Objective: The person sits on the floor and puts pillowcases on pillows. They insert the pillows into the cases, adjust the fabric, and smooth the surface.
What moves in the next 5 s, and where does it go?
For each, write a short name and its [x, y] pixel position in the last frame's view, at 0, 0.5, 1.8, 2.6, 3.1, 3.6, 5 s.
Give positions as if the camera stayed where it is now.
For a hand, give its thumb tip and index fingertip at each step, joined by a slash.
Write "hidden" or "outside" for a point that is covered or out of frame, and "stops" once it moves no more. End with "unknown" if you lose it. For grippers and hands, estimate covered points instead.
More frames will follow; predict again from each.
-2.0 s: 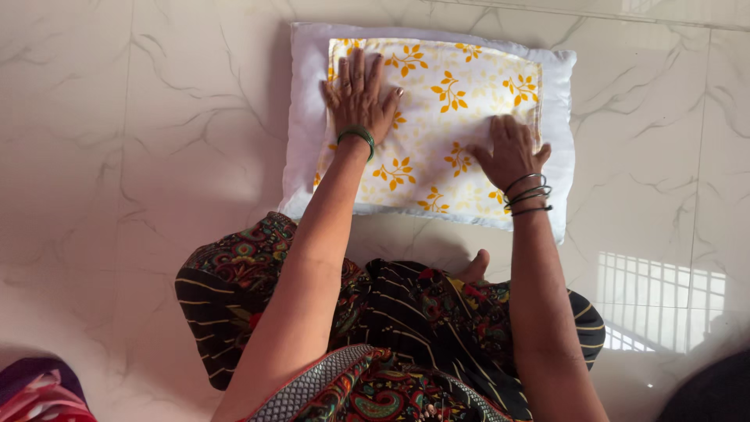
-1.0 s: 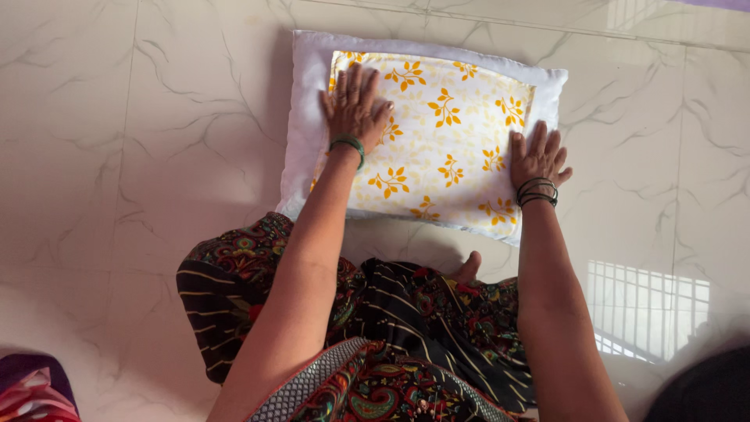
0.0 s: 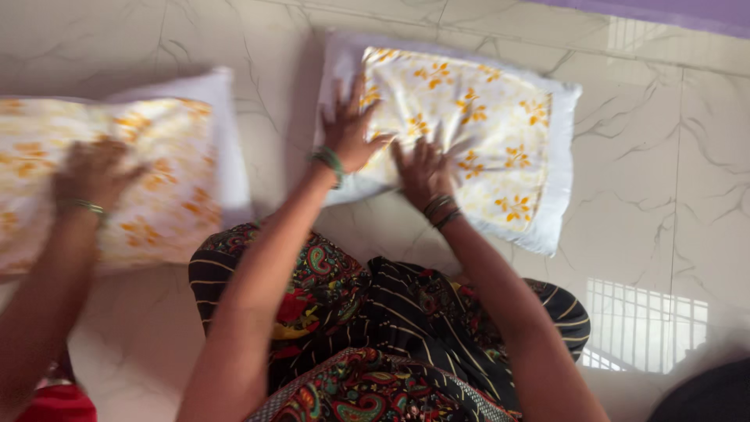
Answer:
white pillow: [448, 138] [619, 175] [694, 259] stops
yellow floral pillowcase: [452, 134] [641, 195] [727, 278] stops
white pillow: [111, 176] [111, 176] [399, 145] [413, 142] stops
yellow floral pillowcase: [100, 182] [100, 182] [413, 154] [426, 147] [420, 142] [413, 145] [350, 191]
left hand: [385, 144]/[379, 105] [195, 235]/[190, 208] [422, 244]/[418, 236] [339, 157]/[325, 141] [334, 141]/[316, 106] [409, 184]/[411, 179] unknown
right hand: [406, 170]/[402, 141] [589, 228]/[604, 198] [584, 253]/[600, 238] [509, 170]/[515, 167] [495, 167]/[493, 173] [502, 173]/[515, 144] [585, 182]/[591, 193]

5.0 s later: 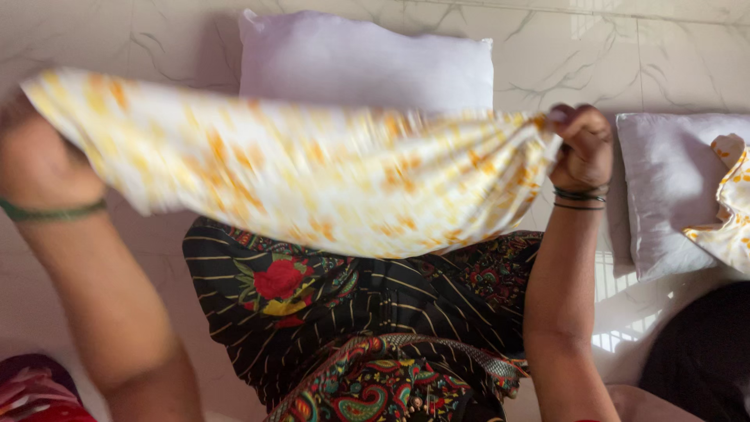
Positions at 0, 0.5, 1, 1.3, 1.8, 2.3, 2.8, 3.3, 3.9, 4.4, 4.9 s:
white pillow: [366, 88] [366, 88] [370, 101] [457, 113] [474, 101] [510, 90] [540, 104] [488, 109] stops
yellow floral pillowcase: [311, 170] [302, 117] [300, 108] [319, 114] [245, 92] [269, 108] [284, 118] [290, 152] [285, 120] [265, 169] [262, 180]
right hand: [564, 127]/[571, 137] [465, 131]/[475, 102] [490, 123]/[501, 105] [572, 130]/[599, 108] [416, 145]/[395, 126] [534, 88]/[530, 56] [506, 112]/[497, 87] [409, 154]/[408, 120] [393, 139]/[405, 123] [372, 207]/[366, 188] [341, 230]/[334, 214]

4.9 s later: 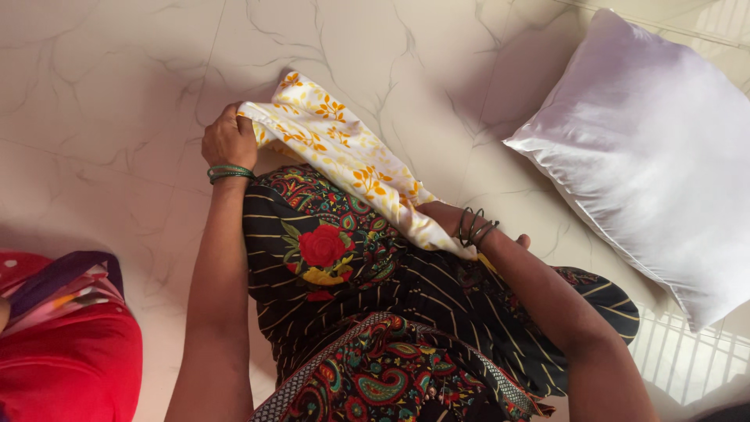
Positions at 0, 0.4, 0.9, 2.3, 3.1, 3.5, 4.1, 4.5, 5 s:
white pillow: [642, 162] [642, 162] [642, 162] [690, 141] [578, 183] [561, 164] [552, 162] [562, 166] [558, 165]
yellow floral pillowcase: [346, 158] [296, 152] [361, 99] [371, 80] [362, 92] [351, 85] [349, 88] [373, 103] [372, 105]
left hand: [241, 110]/[243, 104] [163, 103]/[150, 78] [406, 79]/[365, 41] [404, 142]/[403, 130] [409, 157]/[419, 135] [407, 170]/[412, 155] [413, 183]/[409, 146] [448, 216]/[449, 171] [461, 205]/[451, 162]
right hand: [406, 226]/[402, 208] [484, 172]/[476, 177] [513, 168]/[553, 96] [691, 127]/[690, 102] [495, 179]/[492, 156] [451, 171]/[450, 144] [423, 165]/[422, 146] [446, 149]/[446, 142] [493, 111]/[488, 104]

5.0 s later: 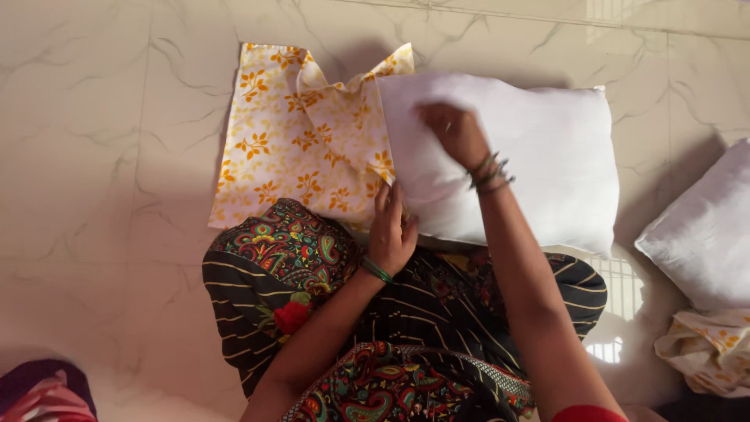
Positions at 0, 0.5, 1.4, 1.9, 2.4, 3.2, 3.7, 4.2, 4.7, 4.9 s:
white pillow: [498, 164] [491, 179] [550, 161] [544, 123] [538, 112] [474, 192] [457, 204] [468, 202] [458, 201] [467, 199]
yellow floral pillowcase: [311, 138] [298, 151] [392, 142] [422, 88] [408, 70] [434, 52] [395, 82] [434, 73] [400, 86] [419, 122]
left hand: [415, 220]/[396, 181] [384, 144]/[364, 120] [575, 232]/[592, 224] [395, 206]/[399, 196] [416, 221]/[413, 216] [372, 107]/[375, 90] [419, 167]/[425, 146] [371, 143]/[360, 127] [376, 169]/[376, 168] [398, 234]/[398, 233]
right hand: [428, 124]/[422, 118] [389, 146]/[401, 123] [394, 170]/[396, 148] [512, 214]/[521, 156] [563, 145]/[564, 112] [382, 209]/[354, 190] [356, 156]/[345, 140] [421, 129]/[414, 84] [369, 143]/[367, 128] [367, 142]/[364, 126]

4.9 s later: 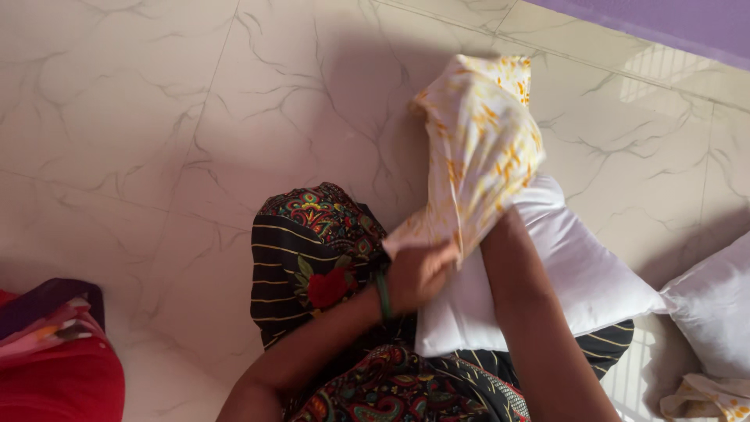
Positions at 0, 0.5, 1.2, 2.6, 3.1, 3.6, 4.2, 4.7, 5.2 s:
white pillow: [516, 240] [512, 254] [475, 231] [436, 195] [481, 204] [478, 190] [484, 141] [468, 131] [466, 132]
yellow floral pillowcase: [478, 152] [443, 168] [405, 142] [444, 112] [481, 152] [470, 153] [490, 114] [476, 101] [468, 106]
left hand: [452, 265]/[450, 263] [420, 281]/[416, 279] [393, 262]/[394, 248] [559, 233]/[553, 220] [544, 230]/[570, 218] [539, 279]/[543, 271] [418, 177]/[424, 136] [433, 168]/[430, 160] [439, 176]/[433, 167]
right hand: [420, 160]/[419, 144] [433, 193]/[431, 173] [526, 183]/[513, 184] [441, 202]/[452, 161] [512, 200]/[533, 180] [486, 201]/[506, 176] [488, 171]/[514, 150] [420, 163]/[432, 126] [424, 188]/[431, 152]

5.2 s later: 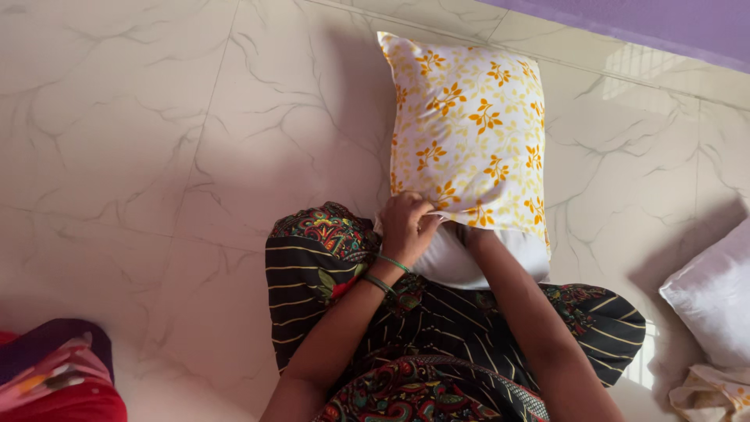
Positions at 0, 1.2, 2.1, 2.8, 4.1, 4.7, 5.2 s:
white pillow: [466, 166] [475, 121] [471, 138] [477, 155] [476, 171] [468, 163] [542, 179]
yellow floral pillowcase: [466, 135] [471, 112] [472, 129] [477, 145] [476, 171] [468, 163] [542, 179]
left hand: [442, 215]/[435, 206] [399, 214]/[392, 215] [452, 264]/[451, 260] [430, 229]/[425, 229] [483, 238]/[479, 232] [508, 220]/[527, 209] [466, 184]/[474, 188]
right hand: [426, 222]/[431, 184] [466, 160]/[455, 139] [450, 162]/[439, 138] [521, 212]/[508, 199] [581, 177]/[566, 188] [521, 188]/[514, 192] [614, 183]/[608, 183]

